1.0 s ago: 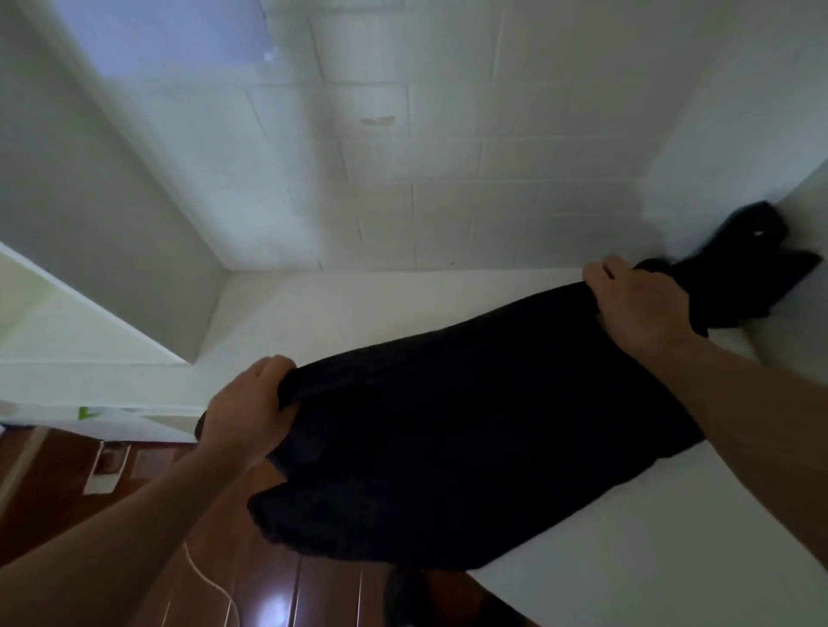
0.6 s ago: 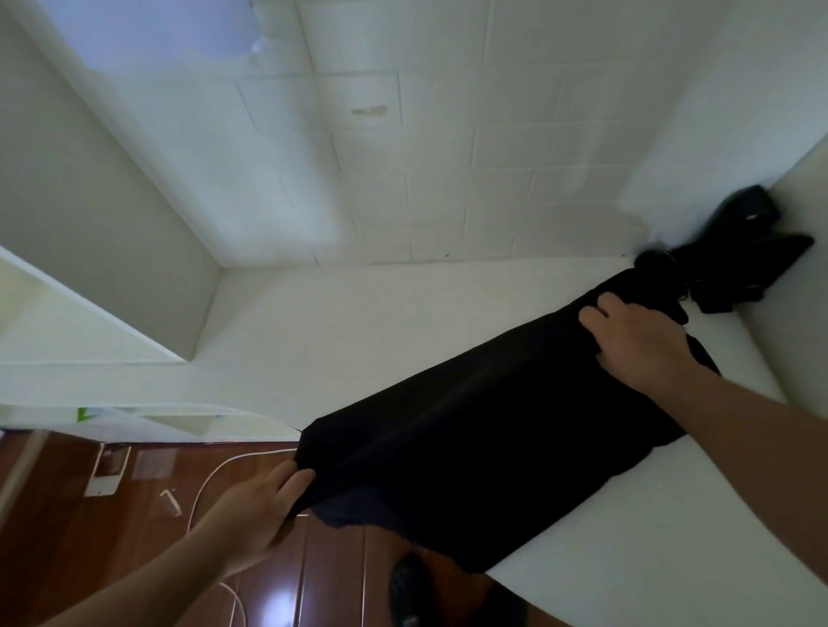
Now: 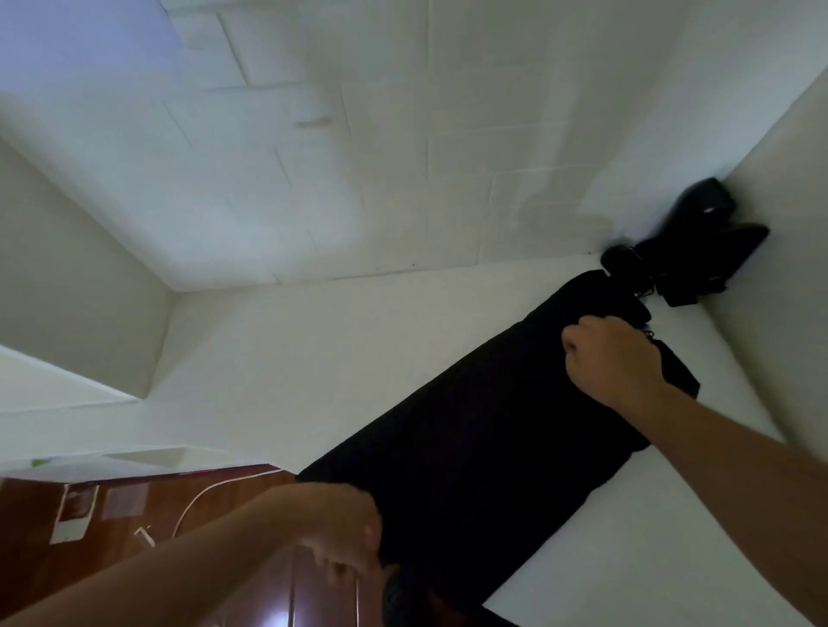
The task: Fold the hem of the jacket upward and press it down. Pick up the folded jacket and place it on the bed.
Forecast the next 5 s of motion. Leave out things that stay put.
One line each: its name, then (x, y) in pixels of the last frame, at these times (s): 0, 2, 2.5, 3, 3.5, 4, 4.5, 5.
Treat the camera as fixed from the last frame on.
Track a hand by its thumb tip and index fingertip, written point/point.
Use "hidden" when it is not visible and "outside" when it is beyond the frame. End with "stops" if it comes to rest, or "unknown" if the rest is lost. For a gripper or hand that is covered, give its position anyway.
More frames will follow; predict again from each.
black jacket: (485, 452) (468, 460) (439, 485) (386, 532) (459, 441) (553, 377) stops
left hand: (375, 559)/(360, 557) (325, 574)/(341, 522) unknown
right hand: (581, 351)/(581, 355) (404, 598)/(440, 572) unknown

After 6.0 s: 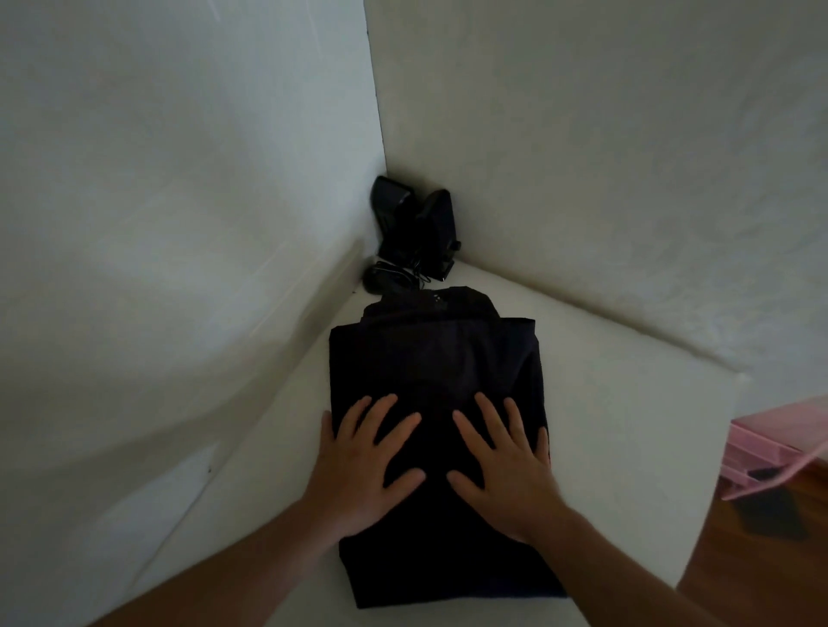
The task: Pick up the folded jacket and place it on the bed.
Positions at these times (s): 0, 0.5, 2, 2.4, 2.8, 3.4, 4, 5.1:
left hand: (422, 470)/(411, 410) (382, 420)/(358, 426) unknown
right hand: (452, 470)/(456, 413) (503, 416)/(525, 400) unknown

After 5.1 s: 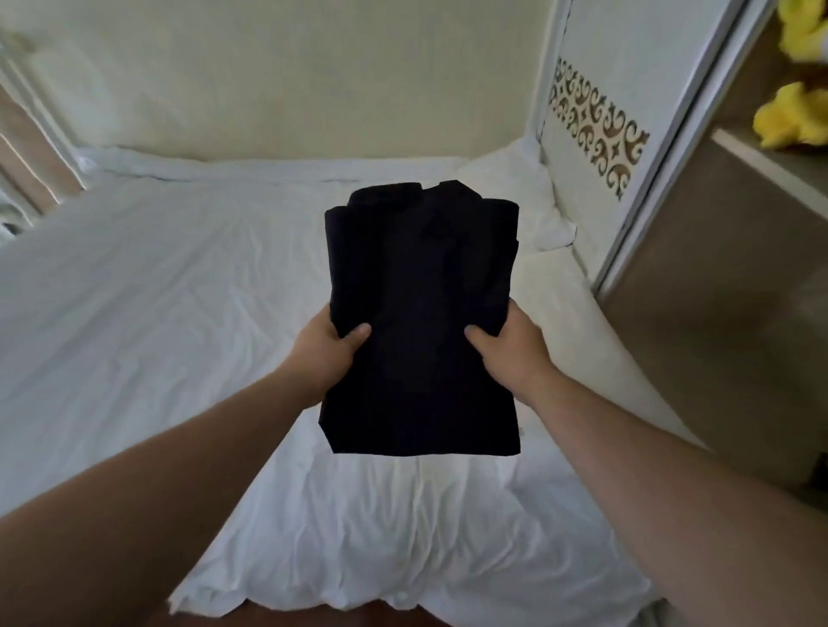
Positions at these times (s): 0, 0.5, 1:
black jacket: (420, 323) (412, 406) (410, 413)
left hand: (368, 325)/(361, 301) (377, 401)/(347, 370) (367, 423)/(355, 399)
right hand: (468, 326)/(474, 298) (444, 398)/(460, 369) (443, 414)/(451, 386)

